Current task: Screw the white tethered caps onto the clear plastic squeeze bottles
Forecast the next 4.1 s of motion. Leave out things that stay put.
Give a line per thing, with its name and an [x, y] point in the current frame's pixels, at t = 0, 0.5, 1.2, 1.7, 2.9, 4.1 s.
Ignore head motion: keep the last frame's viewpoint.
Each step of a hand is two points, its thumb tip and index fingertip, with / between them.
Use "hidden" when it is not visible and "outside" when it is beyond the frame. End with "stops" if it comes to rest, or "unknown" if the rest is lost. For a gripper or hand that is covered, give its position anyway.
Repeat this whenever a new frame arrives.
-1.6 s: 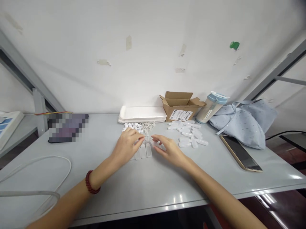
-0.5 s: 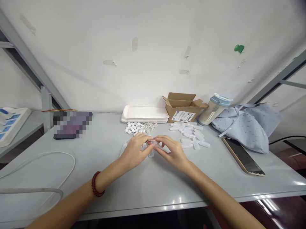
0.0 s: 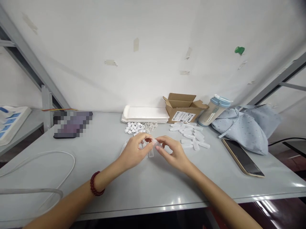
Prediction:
clear plastic squeeze bottle: [157, 145] [157, 147] [158, 146] [156, 147] [155, 150] [155, 152]
left hand: [155, 142]/[156, 143] [151, 140]/[150, 131] [157, 149]/[161, 142] [156, 151]/[157, 145] [156, 154]/[155, 148] [156, 142]/[152, 141]
right hand: [157, 147]/[153, 142] [155, 149]/[155, 139] [157, 144]/[160, 140] [155, 145]/[155, 142] [155, 147]/[154, 147] [190, 138]/[182, 134]

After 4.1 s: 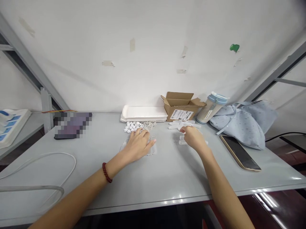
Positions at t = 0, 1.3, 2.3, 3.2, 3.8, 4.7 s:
clear plastic squeeze bottle: [183, 137] [183, 136] [158, 135] [159, 139] [159, 144] [158, 141]
white tethered cap: hidden hidden [150, 135] [155, 136] [153, 139] [158, 137]
left hand: [155, 140]/[151, 139] [154, 138]/[155, 136] [150, 138]/[153, 135] [153, 145]/[160, 143] [155, 142]/[155, 144] [156, 146]/[159, 136]
right hand: [188, 136]/[180, 132] [186, 138]/[179, 134] [161, 137]/[162, 134] [156, 144]/[153, 132] [156, 146]/[153, 138] [156, 141]/[156, 136]

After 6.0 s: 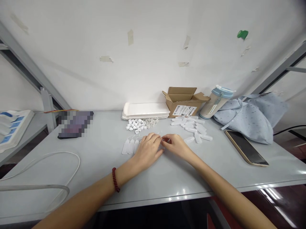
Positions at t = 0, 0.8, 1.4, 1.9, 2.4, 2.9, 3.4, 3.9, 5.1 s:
clear plastic squeeze bottle: [189, 139] [188, 138] [187, 137] [180, 136] [177, 136] [175, 134] [168, 130] [160, 137] [163, 135]
white tethered cap: hidden hidden hidden hidden hidden [147, 122] [156, 125] [158, 133] [161, 130]
left hand: [162, 150]/[163, 142] [161, 149]/[162, 140] [161, 142]/[159, 137] [154, 132]/[152, 132] [153, 128]/[151, 125] [149, 124]/[149, 116] [158, 136]/[160, 126] [160, 140]/[163, 130] [161, 145]/[166, 134]
right hand: [163, 141]/[161, 145] [174, 134]/[171, 131] [184, 136]/[186, 142] [179, 137]/[178, 138] [178, 137]/[176, 138] [175, 134]/[177, 135] [167, 135]/[165, 136] [162, 141]/[164, 143] [162, 138]/[161, 128]

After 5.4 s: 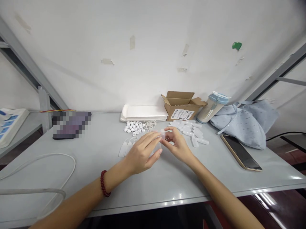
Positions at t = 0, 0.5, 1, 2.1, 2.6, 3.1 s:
clear plastic squeeze bottle: [163, 135] [162, 137] [161, 137] [161, 141] [161, 144] hidden
right hand: [161, 139]/[163, 131] [161, 141]/[162, 133] [161, 141]/[162, 133] [160, 141]/[162, 138] [161, 140]/[163, 141] [164, 141]/[164, 146]

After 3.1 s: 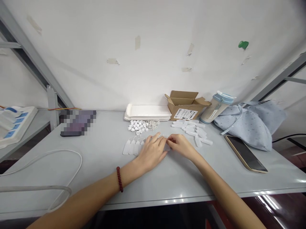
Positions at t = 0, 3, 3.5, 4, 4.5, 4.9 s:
clear plastic squeeze bottle: hidden [177, 126] [175, 126] [173, 126] [166, 131] [160, 133]
white tethered cap: hidden hidden hidden [144, 124] [148, 127] [156, 129]
left hand: [166, 150]/[167, 142] [145, 130]/[151, 128] [148, 130]/[150, 131] [146, 126]/[147, 120] [148, 131]/[152, 121] [154, 138]/[159, 128]

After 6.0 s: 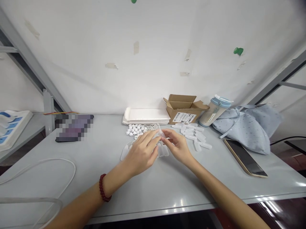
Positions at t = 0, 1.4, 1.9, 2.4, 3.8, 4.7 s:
clear plastic squeeze bottle: [162, 138] [161, 143] [167, 146] [171, 146] stops
white tethered cap: [160, 133] [160, 137] [166, 139] [170, 140] [168, 142] [168, 142]
left hand: [155, 147]/[162, 139] [161, 148]/[163, 135] [166, 151]/[170, 140] [170, 150]/[172, 140] outside [167, 223]/[169, 212]
right hand: [162, 138]/[160, 132] [161, 139]/[159, 139] [166, 143]/[167, 144] [170, 143]/[172, 144] [174, 139]/[174, 142] [173, 136]/[173, 139]

